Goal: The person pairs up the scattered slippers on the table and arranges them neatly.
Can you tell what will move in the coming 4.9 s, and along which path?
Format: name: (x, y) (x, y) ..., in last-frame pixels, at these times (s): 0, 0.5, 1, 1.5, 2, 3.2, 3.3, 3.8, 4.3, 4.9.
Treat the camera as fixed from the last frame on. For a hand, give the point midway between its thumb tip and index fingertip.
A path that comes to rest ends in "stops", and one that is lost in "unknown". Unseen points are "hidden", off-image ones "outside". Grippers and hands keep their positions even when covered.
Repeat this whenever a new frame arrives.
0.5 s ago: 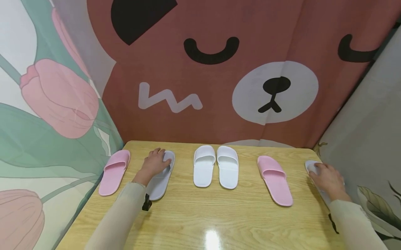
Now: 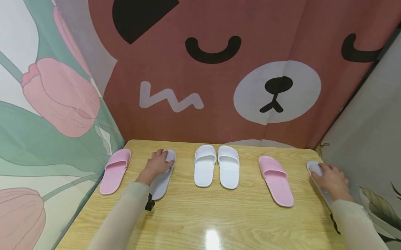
lavender-gray slipper: (329, 186) (328, 186) (328, 186) (328, 186) (328, 186) (320, 184) (319, 183) (313, 181) (306, 178) (301, 176)
right hand: (320, 168) (319, 167) (318, 168) (316, 168) (318, 168) (313, 162) (312, 161) (307, 159) (300, 156) (295, 153)

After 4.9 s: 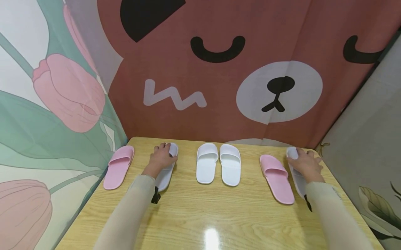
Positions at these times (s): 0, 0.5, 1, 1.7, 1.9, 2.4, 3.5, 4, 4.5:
lavender-gray slipper: (301, 174) (294, 171) (286, 169) (275, 167) (270, 166) (262, 164) (245, 161) (240, 159) (234, 158)
right hand: (296, 152) (288, 151) (280, 150) (269, 146) (265, 145) (259, 144) (243, 141) (237, 139) (232, 138)

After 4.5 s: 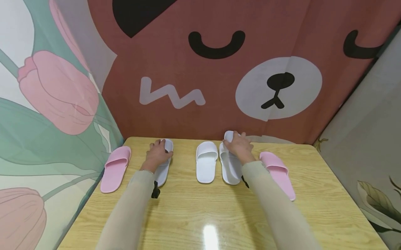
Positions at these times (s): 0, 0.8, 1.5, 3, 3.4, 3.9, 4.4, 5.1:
lavender-gray slipper: (234, 156) (224, 156) (216, 155) (199, 157) (195, 158) (190, 159) (188, 158) (186, 160)
right hand: (232, 136) (221, 136) (212, 137) (194, 137) (190, 138) (186, 139) stops

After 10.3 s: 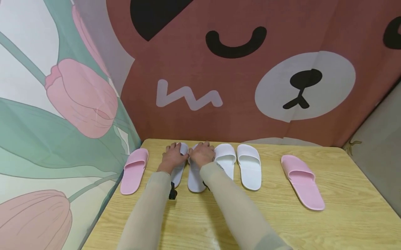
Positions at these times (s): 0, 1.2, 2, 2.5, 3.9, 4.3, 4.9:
left hand: (186, 148) (184, 147) (181, 148) (178, 148) (175, 150) (172, 150) (169, 150)
right hand: (198, 148) (208, 146) (217, 144) (222, 142) (237, 142) (241, 142) (248, 143)

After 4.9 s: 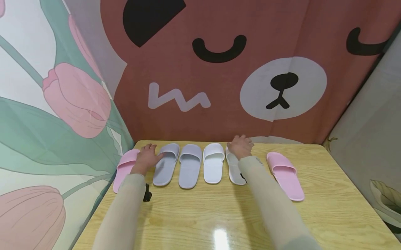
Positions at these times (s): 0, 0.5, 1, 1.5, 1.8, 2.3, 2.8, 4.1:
right hand: (235, 141) (240, 142) (243, 144) (248, 146) (252, 147) (257, 148) (260, 149) (272, 153)

